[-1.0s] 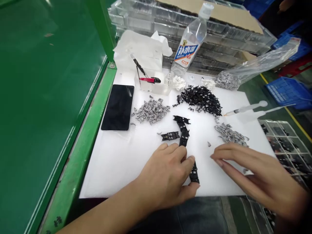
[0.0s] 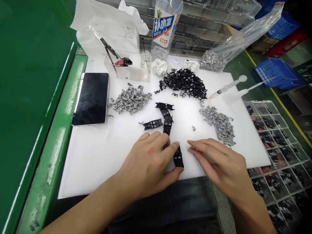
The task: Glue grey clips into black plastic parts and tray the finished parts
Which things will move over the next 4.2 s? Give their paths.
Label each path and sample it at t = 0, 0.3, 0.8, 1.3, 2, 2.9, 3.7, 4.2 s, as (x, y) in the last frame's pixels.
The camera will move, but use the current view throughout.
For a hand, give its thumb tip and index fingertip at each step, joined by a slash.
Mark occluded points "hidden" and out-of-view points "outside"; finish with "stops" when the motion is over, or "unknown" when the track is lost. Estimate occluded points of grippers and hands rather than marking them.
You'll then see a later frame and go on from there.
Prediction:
small grey clip: (189, 149) (191, 148) (187, 157) (180, 157) stops
small grey clip: (194, 128) (194, 128) (194, 128) (194, 128) (194, 128) (194, 128) (197, 137) (193, 144)
right hand: (196, 153)/(188, 145) (199, 150)/(192, 144) (194, 157)/(191, 156) (190, 161)/(184, 159) (193, 165)/(187, 160) (200, 138)/(196, 126) (202, 142)/(199, 138) (199, 147)/(196, 144)

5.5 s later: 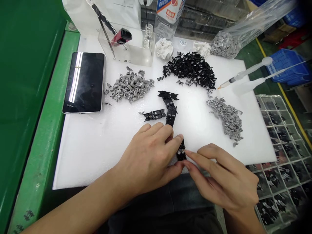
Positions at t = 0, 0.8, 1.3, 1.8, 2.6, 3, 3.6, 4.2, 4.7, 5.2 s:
black plastic part: (181, 151) (181, 150) (181, 151) (184, 144) (184, 144) (184, 144) (187, 144) (190, 145) (189, 145) (252, 102)
small grey clip: (183, 151) (183, 151) (183, 151) (184, 146) (184, 146) (184, 146) (185, 146) (188, 147) (188, 146) hidden
small grey clip: (179, 152) (179, 152) (181, 147) (184, 141) (184, 142) (184, 142) (185, 143) (188, 143) (189, 142) hidden
left hand: (184, 159)/(182, 140) (184, 160)/(182, 140) (180, 160)/(187, 139) (177, 153)/(184, 142) (174, 152)/(183, 144) (175, 151)/(186, 145) (174, 152)/(184, 145) (174, 151)/(189, 143) (174, 152)/(188, 144) (176, 148)/(188, 138)
right hand: (190, 161)/(185, 153) (190, 167)/(181, 158) (200, 161)/(194, 150) (192, 148)/(186, 139) (193, 150)/(186, 139) (194, 150)/(187, 138) (192, 150)/(194, 137) (194, 153)/(200, 140) (193, 151)/(194, 138) (258, 108)/(261, 100)

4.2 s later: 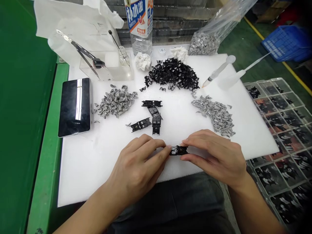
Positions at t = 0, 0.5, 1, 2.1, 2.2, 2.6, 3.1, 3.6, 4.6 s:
black plastic part: (176, 150) (176, 149) (236, 96) (233, 96) stops
black plastic part: (156, 124) (156, 124) (156, 124) (165, 145) (167, 154) (164, 143) (163, 146) (170, 146) (169, 152)
small black clip: hidden hidden hidden hidden hidden hidden (168, 95) (189, 147) (169, 153)
left hand: (162, 158)/(174, 149) (163, 158)/(173, 149) (162, 155)/(171, 144) (159, 154)/(167, 147) (157, 152)/(165, 153) (166, 153)/(162, 137) (167, 154)/(155, 152) (164, 157)/(164, 146) (165, 156)/(167, 152)
right hand: (182, 157)/(184, 144) (182, 154)/(179, 142) (246, 100)/(247, 91) (270, 53)/(299, 36) (264, 59)/(302, 38) (191, 99)/(191, 96) (171, 99)/(173, 100) (197, 153)/(189, 145) (175, 156)/(170, 152)

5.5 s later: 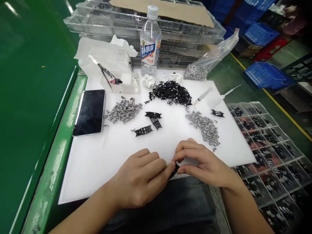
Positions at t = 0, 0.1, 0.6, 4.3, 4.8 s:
black plastic part: (174, 170) (175, 169) (173, 163) (162, 145) (162, 146)
left hand: (165, 172)/(175, 166) (166, 175)/(175, 168) (173, 167)/(179, 169) (159, 142)/(152, 163) (159, 142)/(153, 163)
right hand: (177, 171)/(173, 166) (179, 174)/(175, 168) (222, 96)/(230, 93) unknown

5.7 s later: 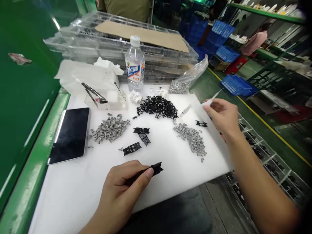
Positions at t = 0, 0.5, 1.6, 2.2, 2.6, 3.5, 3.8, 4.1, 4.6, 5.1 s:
black plastic part: (154, 170) (154, 174) (156, 174) (158, 171) (152, 166) (155, 173) (155, 173) (158, 180) (157, 179) (156, 177)
white long-nozzle glue bottle: (207, 104) hidden (198, 109) stops
thin metal needle tool: (118, 89) hidden hidden (181, 164) (187, 171) (128, 82) (124, 82) (120, 93) stops
syringe with orange tip: (186, 110) (186, 110) (186, 110) (186, 110) (186, 110) (186, 110) (186, 110) (186, 109) (186, 107) (197, 141)
left hand: (153, 170)/(149, 187) (156, 174)/(159, 181) (155, 175)/(160, 181) (157, 175)/(161, 180) (148, 163)/(140, 190) (155, 176)/(159, 177) (156, 179)/(160, 174) (157, 185)/(163, 177) (158, 187)/(157, 167) (160, 189)/(154, 165)
right hand: (204, 107)/(206, 103) (195, 101)/(201, 94) (187, 126)/(196, 137) (188, 157)/(188, 160) (191, 169)/(191, 165) (128, 71)/(132, 75) (124, 74)/(127, 78) (120, 90)/(126, 82) (180, 112)/(187, 106) (187, 143)/(185, 143)

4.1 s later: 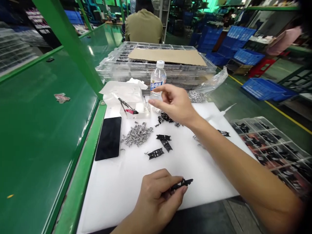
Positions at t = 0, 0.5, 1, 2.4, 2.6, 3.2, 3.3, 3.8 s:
black plastic part: (183, 184) (181, 183) (179, 182) (179, 178) stops
syringe with orange tip: (208, 118) (206, 116) (223, 149) (218, 175) stops
left hand: (184, 188)/(188, 181) (183, 192)/(181, 172) (184, 194)/(177, 170) stops
right hand: (152, 104)/(155, 97) (200, 121)/(206, 115) (211, 151)/(209, 151) (235, 167)/(219, 179) (228, 169)/(218, 179) (231, 162)/(217, 179) (232, 162)/(218, 180) (230, 166)/(217, 181)

